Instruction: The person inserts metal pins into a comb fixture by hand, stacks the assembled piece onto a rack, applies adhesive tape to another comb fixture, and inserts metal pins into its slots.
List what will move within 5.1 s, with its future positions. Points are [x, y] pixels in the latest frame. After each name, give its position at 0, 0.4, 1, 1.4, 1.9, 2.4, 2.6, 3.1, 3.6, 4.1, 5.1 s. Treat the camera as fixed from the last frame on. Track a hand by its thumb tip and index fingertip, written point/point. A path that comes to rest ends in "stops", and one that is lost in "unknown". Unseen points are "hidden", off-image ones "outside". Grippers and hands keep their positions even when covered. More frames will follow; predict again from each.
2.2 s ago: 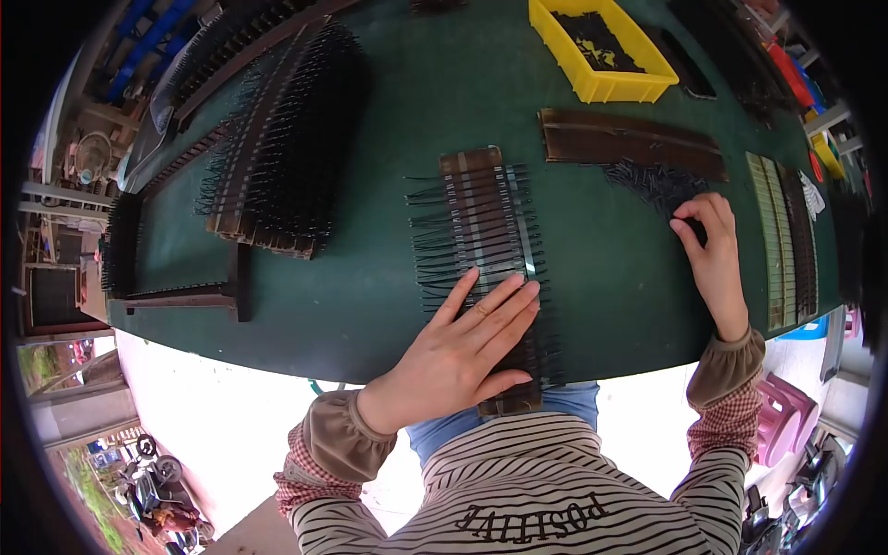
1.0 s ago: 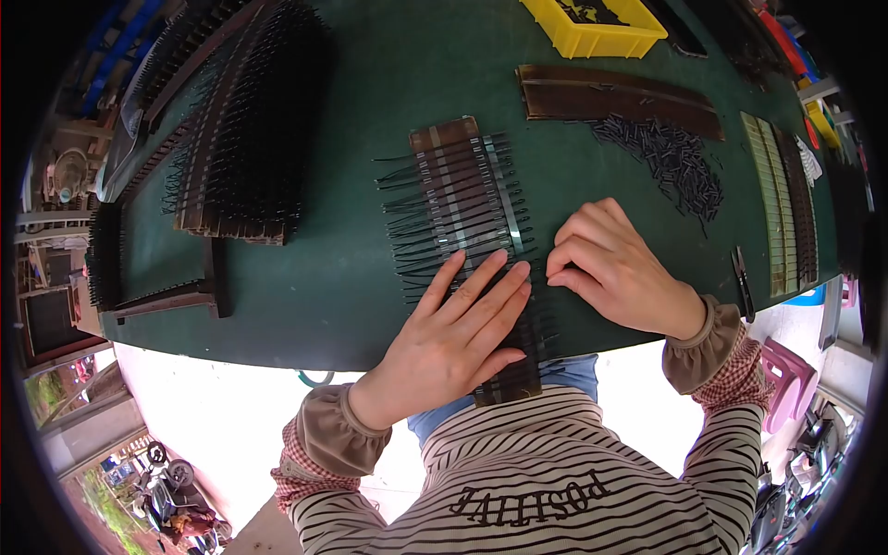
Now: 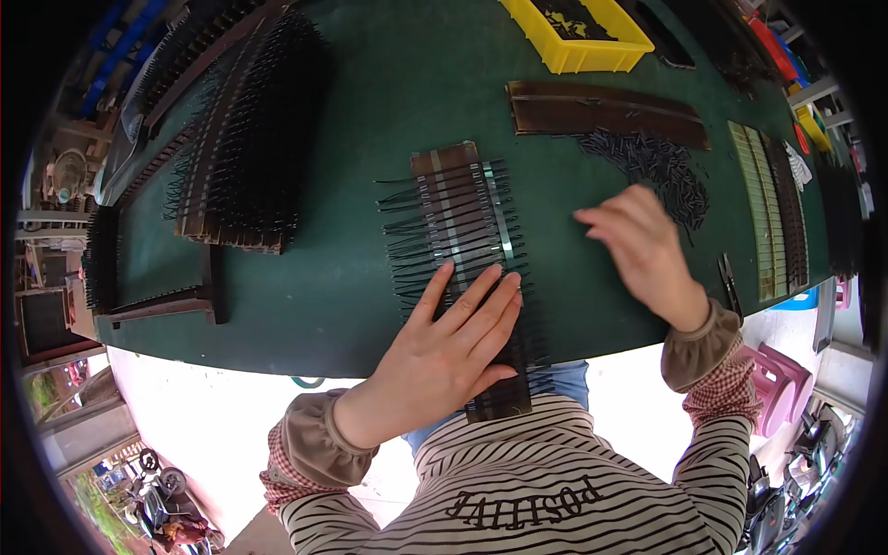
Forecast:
small black pin: hidden [571, 257] [540, 287] [538, 290] [528, 293] hidden hidden hidden hidden hidden hidden
small black pin: hidden hidden hidden hidden hidden hidden [589, 247] [547, 280] [534, 288] [527, 289] hidden
right hand: [596, 234]/[590, 219] [578, 264]/[586, 255] [547, 285]/[556, 280] [547, 288]/[555, 282] [535, 291]/[545, 285] [614, 242]/[623, 230] [595, 250]/[607, 244] [558, 283]/[564, 275] [543, 285]/[553, 281] [537, 290]/[545, 284] [569, 271]/[577, 262]

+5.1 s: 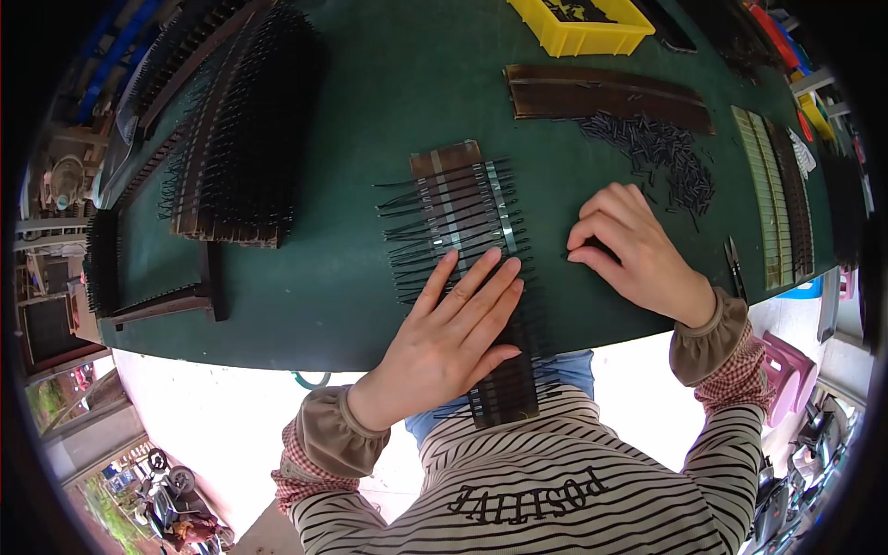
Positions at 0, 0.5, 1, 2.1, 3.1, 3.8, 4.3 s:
brown comb fixture with black pins: [477, 280] [478, 280] [478, 280] [482, 294] [480, 291] [481, 291] [485, 302]
small black pin: [565, 255] [538, 277] [530, 279] hidden hidden hidden hidden
right hand: [573, 258]/[580, 249] [548, 276]/[557, 269] [539, 278]/[551, 272] [579, 244]/[592, 234] [545, 286]/[555, 278] [582, 268]/[589, 257] [611, 218]/[622, 212]

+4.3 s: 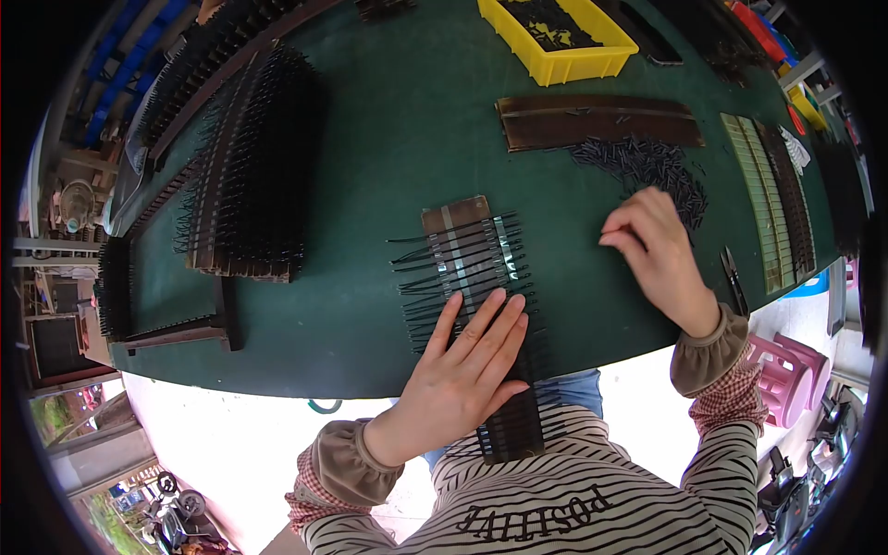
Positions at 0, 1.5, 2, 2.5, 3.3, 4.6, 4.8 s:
right hand: [605, 242]/[615, 235] [635, 229]/[650, 216] [572, 290]/[579, 282] [543, 307]/[550, 300] [624, 212]/[640, 203] [550, 300]/[559, 298] [544, 305]/[554, 302]

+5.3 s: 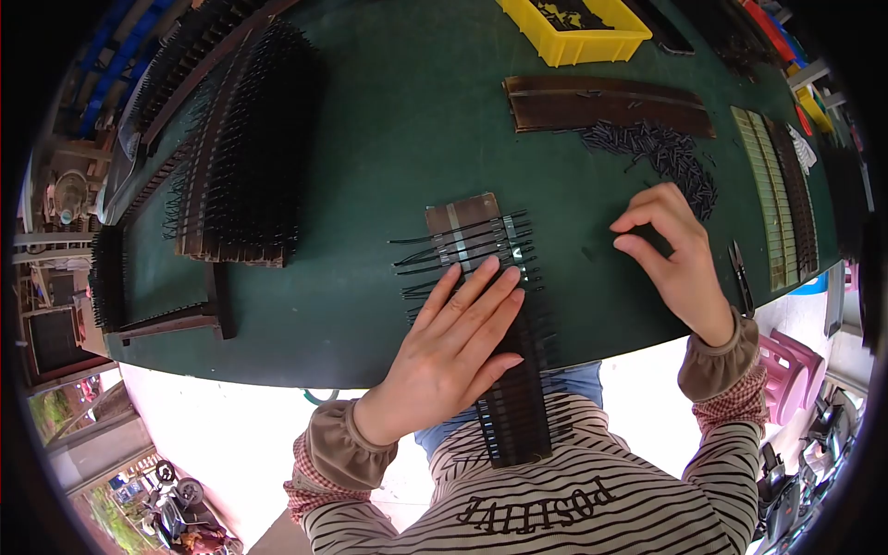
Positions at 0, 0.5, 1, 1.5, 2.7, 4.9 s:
right hand: [614, 250]/[621, 232] [567, 283]/[576, 274] [558, 280]/[568, 275] [557, 281]/[566, 277] [552, 279]/[561, 275] [566, 279]/[570, 275]

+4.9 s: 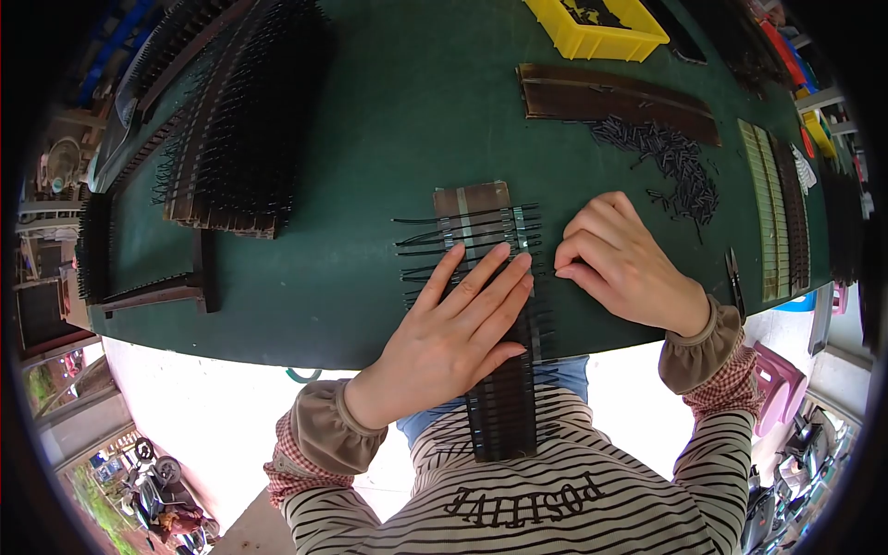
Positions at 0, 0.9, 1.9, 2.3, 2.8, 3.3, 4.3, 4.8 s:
right hand: [567, 269]/[573, 265] [566, 265]/[575, 254] [560, 258]/[571, 253] [547, 263]/[559, 258] [649, 198]/[661, 191] [597, 214]/[605, 207] [567, 245]/[575, 239] [555, 251]/[566, 246]

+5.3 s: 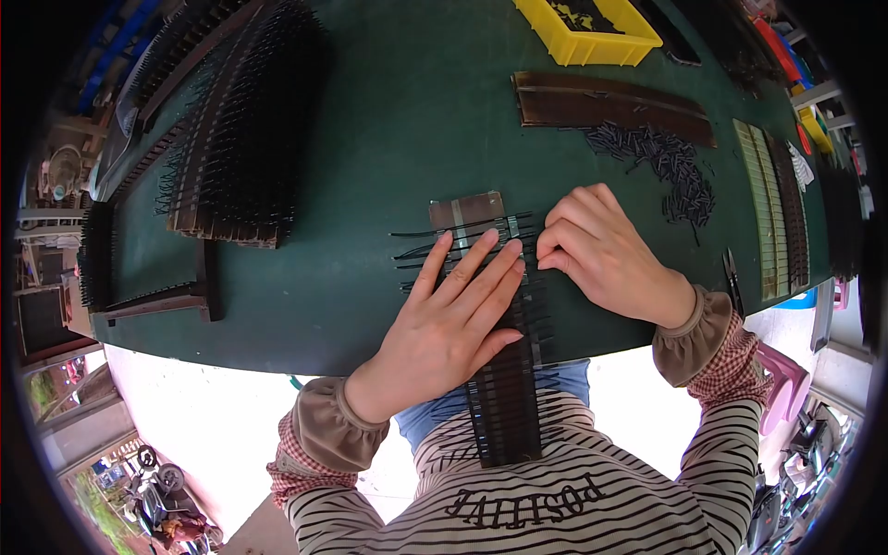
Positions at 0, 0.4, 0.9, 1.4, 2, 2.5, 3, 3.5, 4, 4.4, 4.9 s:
small black pin: hidden hidden hidden hidden [550, 239] [537, 247] [529, 253] hidden hidden hidden hidden
small black pin: hidden hidden hidden hidden hidden hidden hidden hidden [573, 213] [535, 244] hidden
right hand: [544, 262]/[554, 254] [546, 261]/[557, 253] [548, 257]/[558, 248] [634, 174]/[643, 166] [562, 236]/[571, 231] [548, 244]/[558, 243] [541, 249]/[551, 246] [626, 182]/[635, 173] [588, 219]/[594, 208] [549, 245]/[557, 237] [554, 235]/[558, 227]

